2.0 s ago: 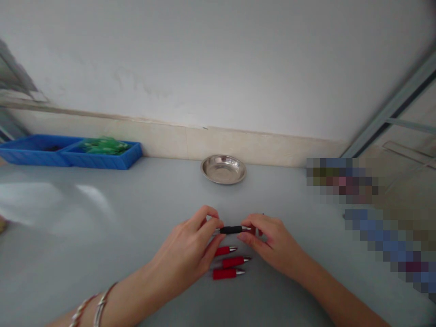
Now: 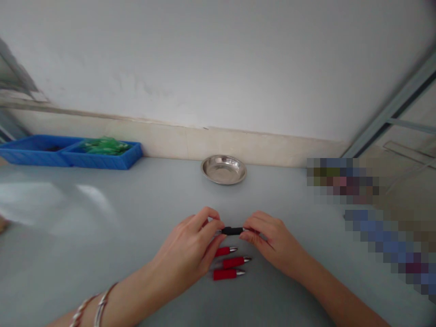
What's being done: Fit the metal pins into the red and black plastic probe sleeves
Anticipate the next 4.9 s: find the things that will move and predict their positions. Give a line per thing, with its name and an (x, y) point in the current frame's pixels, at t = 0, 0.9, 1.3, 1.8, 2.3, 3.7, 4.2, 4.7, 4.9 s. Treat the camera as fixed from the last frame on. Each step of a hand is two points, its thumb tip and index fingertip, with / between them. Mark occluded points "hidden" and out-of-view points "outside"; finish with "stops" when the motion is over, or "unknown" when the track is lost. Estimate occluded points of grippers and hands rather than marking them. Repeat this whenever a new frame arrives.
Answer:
black probe sleeve: (232, 231) (238, 219) (231, 236) (229, 242) stops
black probe sleeve: hidden (222, 228) (219, 222) (223, 224) (225, 224) (227, 227) (231, 229) stops
metal pin tip: hidden hidden hidden hidden (262, 217) hidden (249, 221) (247, 226) (248, 227)
left hand: (219, 234)/(224, 232) (211, 236)/(215, 231) (206, 226)/(209, 227) (209, 228)/(214, 226) (210, 228)/(215, 227) (213, 229)/(219, 227) (217, 231)/(223, 231) stops
right hand: (239, 234)/(246, 241) (248, 220)/(255, 235) (240, 235)/(248, 246) (239, 245)/(240, 240) (256, 217)/(255, 211) (260, 217)/(263, 221) (244, 224)/(246, 223) (241, 230)/(245, 229) (240, 233)/(246, 229)

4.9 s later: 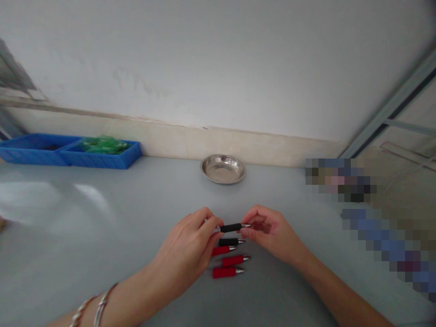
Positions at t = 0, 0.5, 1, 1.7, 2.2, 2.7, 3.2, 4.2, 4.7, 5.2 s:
black probe sleeve: (228, 242) (228, 242) (227, 223) (222, 214) (226, 221) (226, 220) (224, 217) (222, 222) (226, 230) (225, 231)
black probe sleeve: (231, 228) (231, 228) (232, 228) (231, 227) (232, 226) (231, 227) (231, 225) (226, 245) (226, 245) (228, 239)
metal pin tip: (247, 225) (244, 225) (246, 226) hidden hidden (244, 226) (246, 223) (240, 244) (240, 244) (236, 234)
left hand: (217, 231)/(223, 231) (215, 234)/(223, 232) (215, 232)/(224, 230) (216, 231)/(224, 229) (214, 230)/(224, 227) (214, 229)/(223, 227) (215, 229)/(222, 227) (209, 224)/(215, 223) (212, 232)/(218, 232) (222, 238)/(225, 230)
right hand: (240, 231)/(245, 228) (239, 225)/(243, 231) (237, 229)/(244, 236) (241, 224)/(245, 234) (241, 224)/(245, 233) (240, 226)/(243, 232) (240, 227)/(242, 232) (237, 232)/(236, 237) (241, 220)/(243, 226) (240, 224)/(241, 229)

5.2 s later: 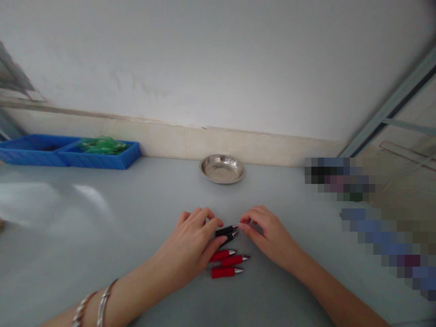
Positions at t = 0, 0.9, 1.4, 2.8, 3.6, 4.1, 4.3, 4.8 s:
black probe sleeve: (224, 231) (225, 230) (225, 229) (223, 218) stops
black probe sleeve: (227, 239) (229, 235) hidden (222, 224) stops
red probe sleeve: (219, 255) (223, 251) (224, 246) hidden (216, 231) (216, 231) (216, 231) hidden
red probe sleeve: (232, 261) (231, 257) (230, 254) (231, 235) (229, 241) (231, 238) stops
red probe sleeve: (223, 272) (223, 266) (222, 263) (221, 243) (220, 252) (221, 251) (220, 251) (221, 241)
metal pin tip: (235, 234) (237, 235) (237, 236) (231, 223) stops
metal pin tip: (239, 271) (238, 264) (237, 262) (231, 240) (233, 249) (233, 247) (233, 247) (233, 238)
metal pin tip: (246, 257) (246, 255) (244, 251) (238, 234) stops
left hand: (221, 239)/(224, 231) (224, 269)/(240, 244) (216, 268)/(237, 244) (219, 247)/(230, 241) (221, 255)/(226, 249) (223, 254)/(232, 247) (224, 252)/(230, 248) (221, 243)/(225, 241)

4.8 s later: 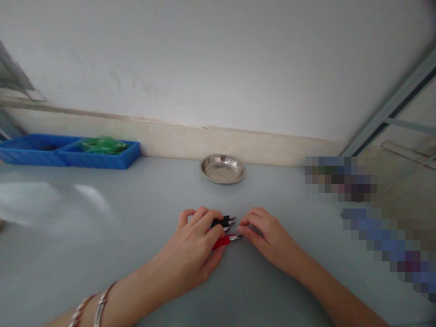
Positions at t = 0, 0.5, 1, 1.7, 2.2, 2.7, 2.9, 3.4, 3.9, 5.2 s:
metal pin tip: (233, 238) (232, 236) (232, 236) (237, 235) (239, 235) (241, 234) (239, 234) (239, 235) (239, 237) (243, 234)
metal pin tip: (239, 236) (240, 243) stops
left hand: (221, 244)/(225, 241) (219, 242)/(222, 241) (220, 241)/(222, 241) (225, 242)/(226, 243) (229, 243)/(230, 249) (227, 239)/(231, 241) stops
right hand: (238, 229)/(239, 234) (237, 235)/(237, 240) (236, 237)/(237, 241) (236, 234)/(239, 248) (236, 236)/(243, 252) (233, 244)/(235, 238) (237, 233)/(247, 248) (237, 233)/(242, 244) (237, 237)/(239, 244) (238, 239)/(239, 240)

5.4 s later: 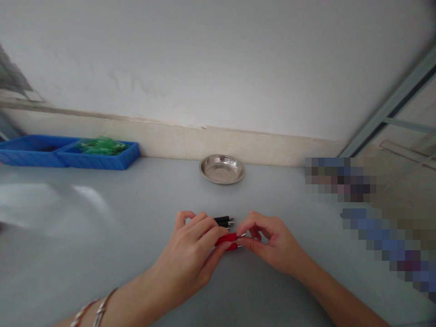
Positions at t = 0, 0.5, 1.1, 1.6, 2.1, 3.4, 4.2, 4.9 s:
red probe sleeve: (232, 247) (232, 247) (232, 247) (232, 247) (232, 247) (232, 247) (229, 249) (232, 236)
red probe sleeve: (228, 238) (227, 238) (227, 239) (226, 238) (226, 261) (224, 265) stops
metal pin tip: (242, 235) (241, 234) (240, 236) (249, 227) hidden hidden hidden hidden
metal pin tip: (240, 246) (240, 246) (240, 246) (240, 246) (240, 246) (240, 246) (242, 250) (244, 234)
left hand: (226, 241)/(231, 241) (227, 241)/(231, 240) (227, 242)/(229, 243) (226, 240)/(229, 241) (228, 261)/(228, 264) (230, 264)/(229, 264) (222, 249)/(220, 250) (223, 237)/(223, 239)
right hand: (237, 240)/(237, 241) (237, 240)/(238, 240) (238, 239)/(238, 242) (243, 228)/(239, 233) (261, 215)/(256, 219) (263, 216)/(262, 217) (260, 215)/(258, 216) (240, 226)/(240, 233)

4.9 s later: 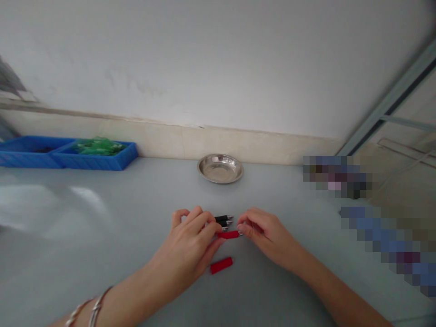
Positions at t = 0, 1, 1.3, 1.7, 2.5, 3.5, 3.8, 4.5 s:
metal pin tip: (241, 233) hidden hidden hidden (243, 227) (244, 224) (246, 221) (251, 215)
right hand: (238, 225)/(238, 232) (238, 224)/(247, 246) (237, 225)/(250, 240) (237, 224)/(245, 238) (239, 218)/(245, 239) (237, 228)/(238, 227) (239, 225)/(243, 228) (247, 216)/(247, 217)

